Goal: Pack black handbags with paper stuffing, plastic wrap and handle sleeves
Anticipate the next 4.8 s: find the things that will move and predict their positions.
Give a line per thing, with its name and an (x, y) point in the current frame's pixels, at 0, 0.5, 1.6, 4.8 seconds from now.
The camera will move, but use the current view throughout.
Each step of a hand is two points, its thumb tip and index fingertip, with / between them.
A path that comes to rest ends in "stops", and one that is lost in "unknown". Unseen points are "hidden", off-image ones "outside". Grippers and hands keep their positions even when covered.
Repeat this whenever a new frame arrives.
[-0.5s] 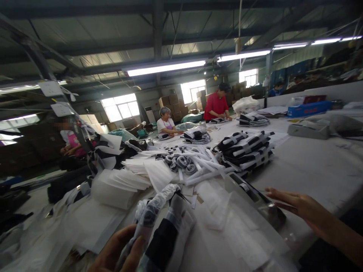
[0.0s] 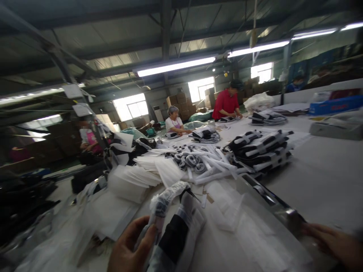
left hand: (156, 222)/(154, 218) (167, 231)/(165, 224) (170, 237)/(171, 232) (84, 215)/(90, 218)

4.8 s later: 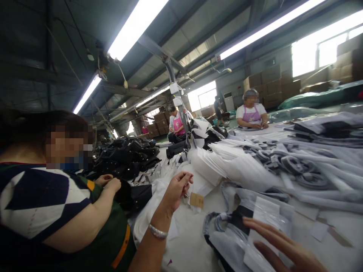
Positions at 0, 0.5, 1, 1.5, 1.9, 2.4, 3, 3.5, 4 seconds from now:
black handbag in plastic wrap: (250, 230) (250, 230) (250, 230) (250, 230) (260, 229) (259, 232) (257, 233) (252, 234) (248, 234)
brown paper hang tag with string: (196, 200) (244, 262) (255, 271) (248, 256) (260, 252) hidden hidden (218, 242) (207, 239)
left hand: (192, 173)/(192, 177) (235, 196)/(237, 202) (232, 203)/(232, 202) (203, 221)/(203, 226) (230, 239)/(232, 238) (237, 240)/(233, 225) (220, 240)/(221, 240) (193, 249)/(198, 254) (198, 242)/(201, 239)
right hand: (257, 246)/(245, 225) (237, 240)/(223, 223) (249, 240)/(230, 231) (237, 235)/(235, 237) (250, 231)/(252, 243) (229, 233)/(231, 244) (228, 236)/(224, 235) (221, 242)/(222, 248) (205, 234)/(205, 240)

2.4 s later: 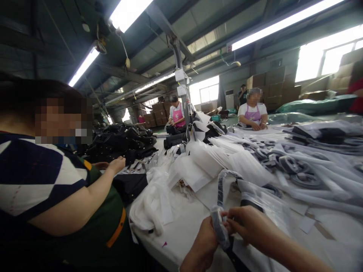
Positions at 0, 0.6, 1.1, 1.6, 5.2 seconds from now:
black handbag in plastic wrap: (255, 223) (253, 224) (249, 224) (246, 224) (304, 188)
brown paper hang tag with string: hidden hidden (217, 230) (207, 227) hidden
left hand: (238, 229)/(232, 215) (218, 228)/(218, 228) (193, 235)/(197, 239) (198, 229)/(200, 226) unknown
right hand: (229, 222)/(230, 232) (227, 225)/(223, 224) (221, 230)/(221, 235) (206, 222)/(205, 227) outside

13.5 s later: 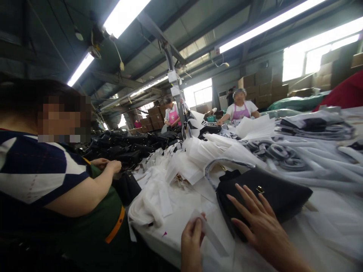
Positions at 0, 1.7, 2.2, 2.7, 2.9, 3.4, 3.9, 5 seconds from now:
black handbag with gold clasp: (262, 198) (262, 198) (278, 209) (296, 220) (299, 224) (298, 221) (294, 222) (294, 215)
translucent white strap sleeve: (209, 233) (267, 240) (278, 260) outside outside outside outside (285, 265)
left hand: (202, 218)/(204, 215) (262, 214)/(267, 217) (274, 238)/(276, 234) (249, 271)/outside outside outside outside (291, 258)/(284, 259)

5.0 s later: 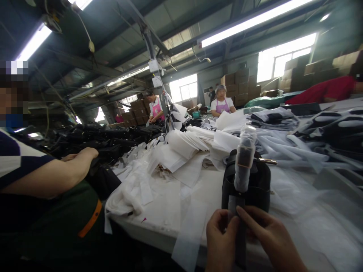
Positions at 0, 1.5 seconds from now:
left hand: (240, 216)/(237, 219) (239, 243)/(248, 235)
right hand: (236, 210)/(236, 214) (235, 208)/(239, 227)

